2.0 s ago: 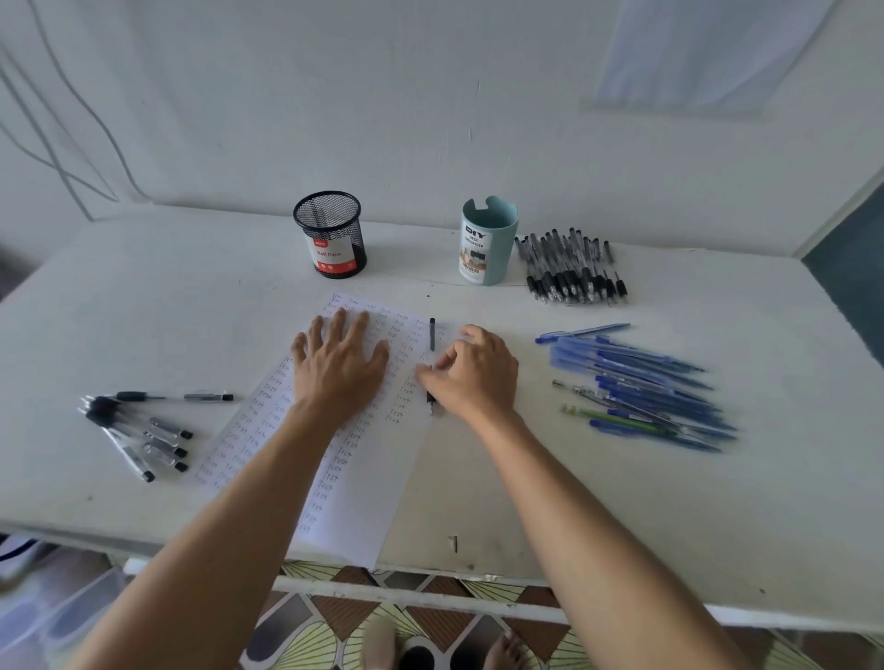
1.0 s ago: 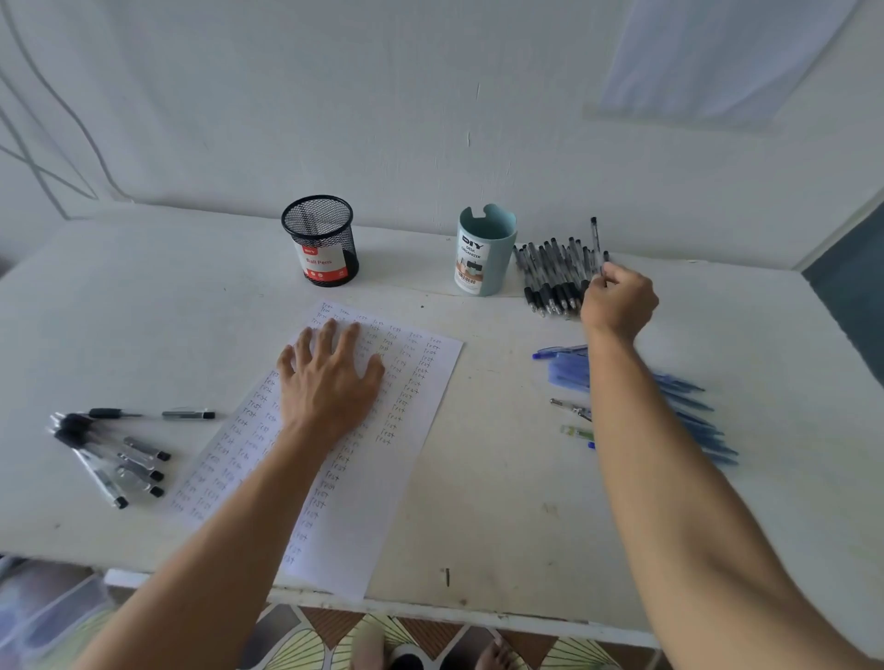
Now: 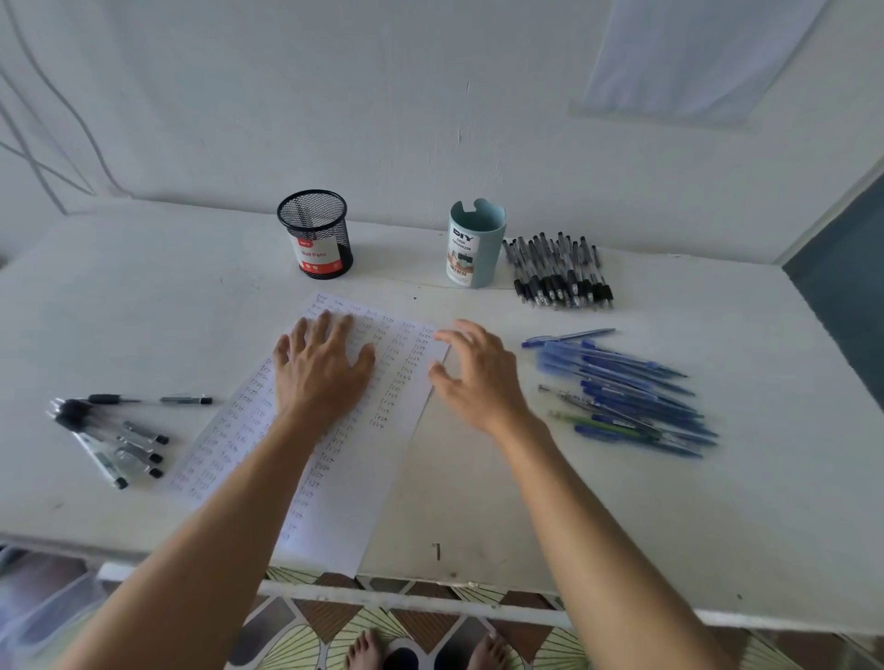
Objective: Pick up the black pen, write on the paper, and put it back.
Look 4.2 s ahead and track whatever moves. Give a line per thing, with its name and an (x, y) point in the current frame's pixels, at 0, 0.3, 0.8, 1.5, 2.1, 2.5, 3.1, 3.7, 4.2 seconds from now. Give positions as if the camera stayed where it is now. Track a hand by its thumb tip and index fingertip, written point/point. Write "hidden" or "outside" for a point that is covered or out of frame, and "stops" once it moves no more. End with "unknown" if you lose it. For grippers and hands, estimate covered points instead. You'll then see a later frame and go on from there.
black pen with clear barrel: (148, 399) (148, 399) (146, 402) (287, 340) (334, 375) (312, 380) (331, 379) (333, 384) (337, 383)
left hand: (366, 344)/(345, 313) (312, 337)/(316, 316) (177, 420)/(181, 401) (277, 309)/(297, 364) (344, 334)/(372, 358) (349, 396)/(333, 397) (348, 406)/(331, 402) (351, 407)/(338, 403) (357, 410)/(341, 407)
right hand: (433, 362)/(436, 337) (401, 396)/(424, 347) (403, 399)/(423, 350) (410, 401)/(418, 351) stops

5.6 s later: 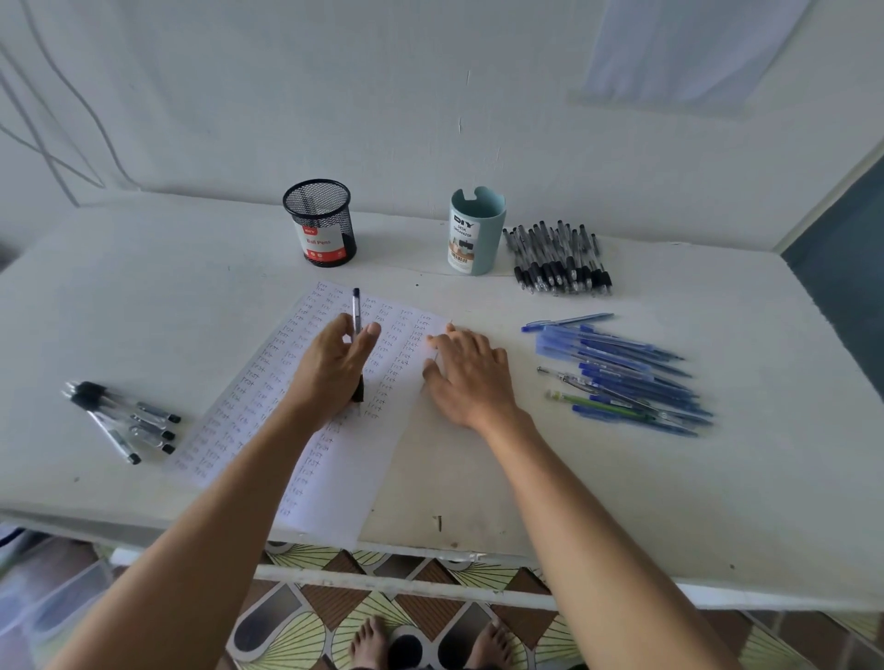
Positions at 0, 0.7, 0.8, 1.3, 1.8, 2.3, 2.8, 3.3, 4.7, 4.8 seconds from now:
black pen with clear barrel: (358, 347) (400, 375) (400, 375) (442, 340) (578, 245) (575, 255) hidden hidden hidden hidden
black pen with clear barrel: hidden hidden hidden hidden hidden hidden hidden hidden (213, 309) (235, 307)
left hand: (378, 321)/(360, 347) (373, 329)/(355, 307) (371, 331)/(352, 307) (372, 331)/(353, 309) (373, 332)/(353, 308) (373, 331)/(353, 310) (374, 333)/(354, 309) (319, 321)/(314, 300) (211, 308)/(220, 293) (218, 292)/(259, 294)
right hand: (431, 358)/(431, 334) (414, 353)/(436, 342) (400, 355)/(434, 346) (435, 335)/(445, 337) (580, 264)/(585, 242) (576, 256)/(581, 258) (471, 304)/(480, 270) (376, 383)/(392, 340) (394, 391)/(389, 342) (385, 393)/(391, 344)

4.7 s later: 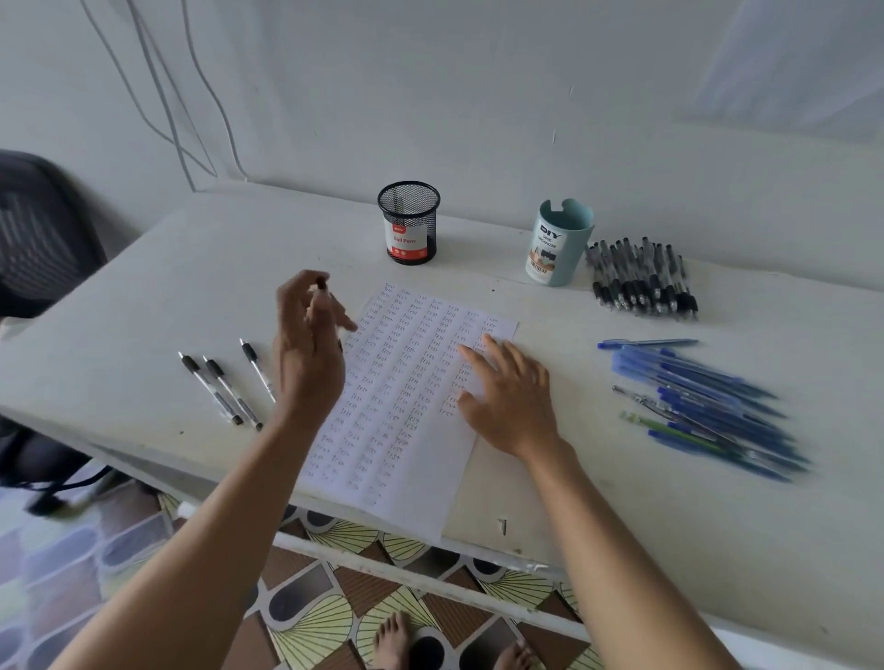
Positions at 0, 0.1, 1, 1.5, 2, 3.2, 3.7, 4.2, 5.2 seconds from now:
black pen with clear barrel: (322, 293) (342, 293) (403, 348) (392, 363) (395, 363) (406, 367) (393, 361) (415, 356) (456, 370)
left hand: (320, 292)/(329, 279) (329, 278)/(363, 283) (396, 314)/(435, 338) (414, 385)/(393, 381) (407, 386)/(398, 381) (417, 388)/(406, 381) (418, 377)/(405, 376) (414, 319)/(427, 349) (423, 328)/(416, 299)
right hand: (468, 391)/(464, 343) (459, 392)/(466, 345) (460, 391)/(470, 345) (460, 391)/(469, 345) (460, 392)/(468, 346) (459, 391)/(470, 345) (458, 391)/(469, 345) (476, 386)/(490, 343) (451, 356)/(482, 350)

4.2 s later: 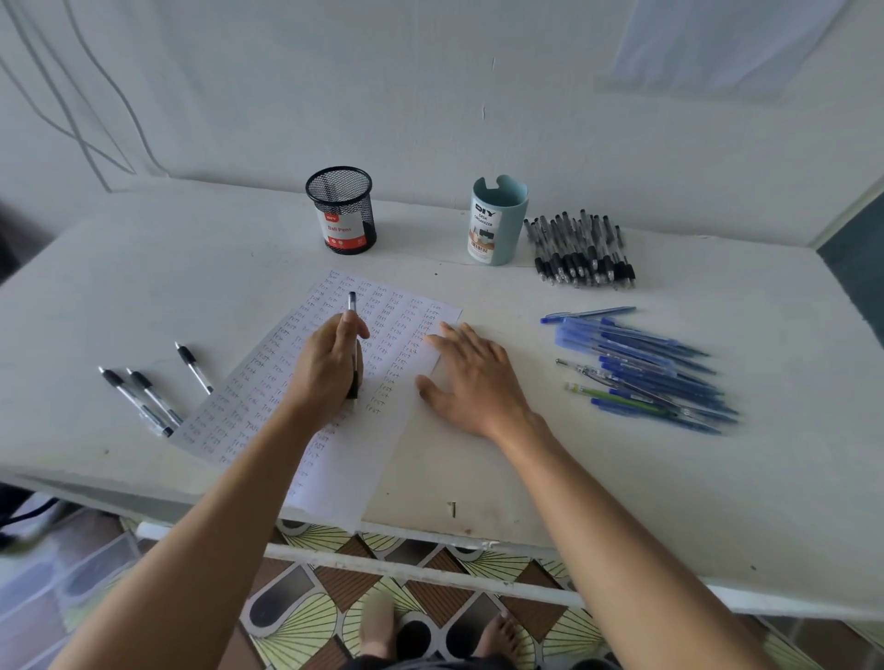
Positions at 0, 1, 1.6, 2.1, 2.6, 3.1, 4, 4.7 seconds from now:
black pen with clear barrel: (354, 348) (400, 358) (482, 300) (593, 242) (590, 247) hidden hidden hidden
black pen with clear barrel: (193, 369) (193, 369) (193, 369) (193, 369) (193, 369) (193, 369) (193, 383) (307, 281)
white paper with handwriting: (327, 392) (327, 392) (327, 392) (327, 392) (327, 392) (327, 392) (327, 392) (359, 365)
left hand: (348, 311)/(366, 340) (365, 319)/(356, 289) (365, 320)/(355, 289) (384, 313)/(374, 287) (387, 314)/(375, 289) (384, 315)/(367, 289) (189, 360)/(152, 341) (308, 280)/(279, 256)
right hand: (421, 372)/(433, 328) (394, 344)/(426, 336) (476, 300)/(482, 300) (593, 266)/(602, 234) (588, 254)/(600, 249) (464, 315)/(469, 294) (423, 364)/(443, 320) (428, 369)/(437, 321)

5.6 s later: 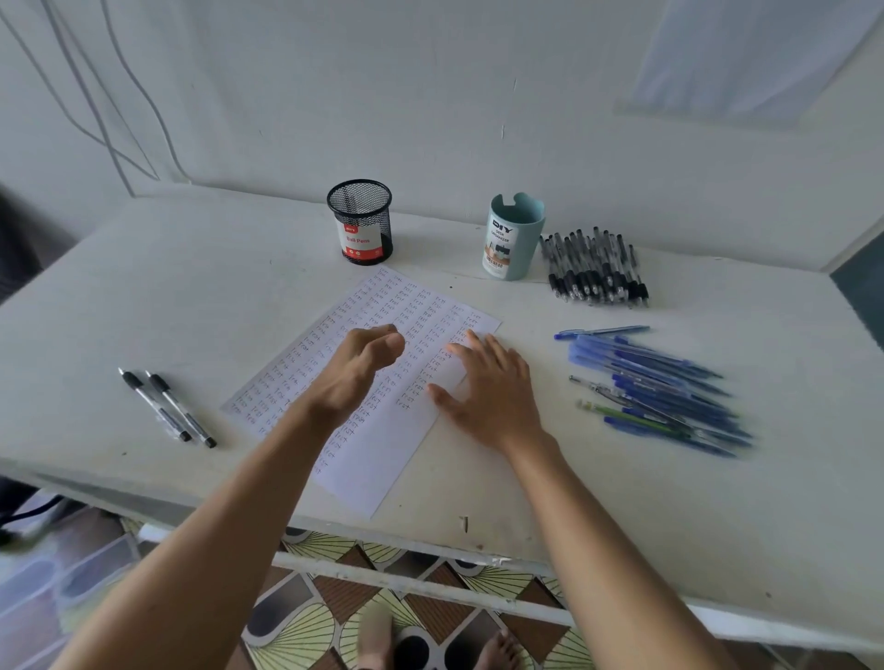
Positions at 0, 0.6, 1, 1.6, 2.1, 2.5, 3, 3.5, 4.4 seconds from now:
black pen with clear barrel: (350, 327) (362, 353) (367, 370) (368, 360) (371, 359) (374, 361) (376, 362) (356, 342) (418, 363)
left hand: (403, 335)/(381, 361) (392, 314)/(414, 345) (410, 364)/(398, 370) (375, 386)/(366, 376) (377, 387)/(368, 378) (382, 386)/(374, 379) (387, 389)/(377, 380) (377, 321)/(383, 327) (428, 344)/(409, 341)
right hand: (432, 380)/(452, 342) (432, 382)/(451, 340) (431, 381)/(448, 337) (430, 382)/(449, 337) (430, 383)/(449, 338) (430, 381)/(448, 340) (433, 382)/(449, 340) (430, 382)/(453, 338) (449, 372)/(478, 335)

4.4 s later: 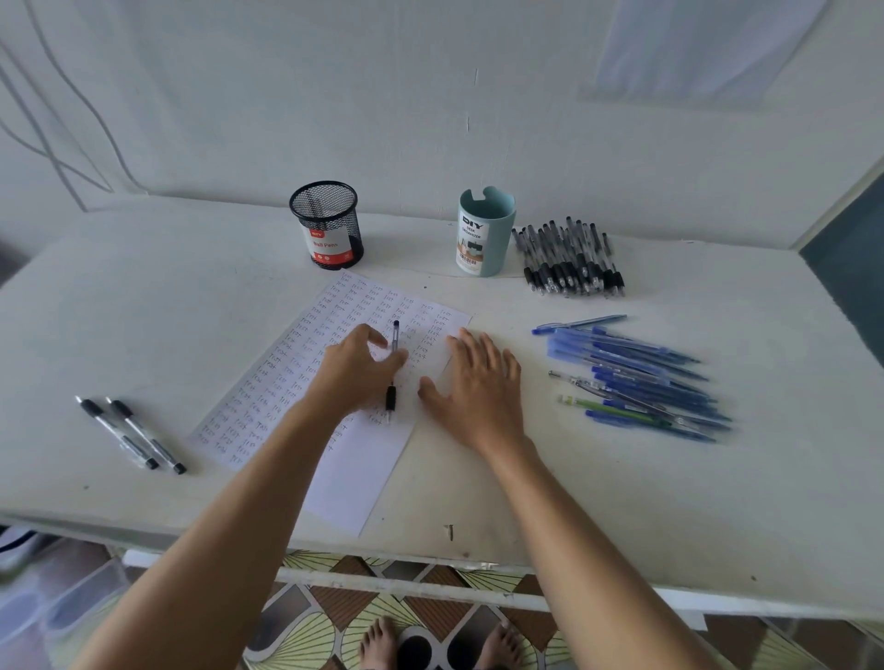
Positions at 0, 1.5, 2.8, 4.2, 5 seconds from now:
black pen with clear barrel: (394, 369) (564, 243) hidden hidden hidden
black pen with clear barrel: (146, 435) (146, 435) (146, 435) (250, 374) (311, 362)
left hand: (404, 348)/(384, 346) (359, 333)/(346, 311) (315, 315)/(316, 296) (280, 327)/(306, 340) (308, 312)/(332, 359)
right hand: (426, 375)/(455, 335) (567, 257)/(564, 253) (385, 381)/(417, 339) (415, 377)/(423, 342) (407, 399)/(427, 336)

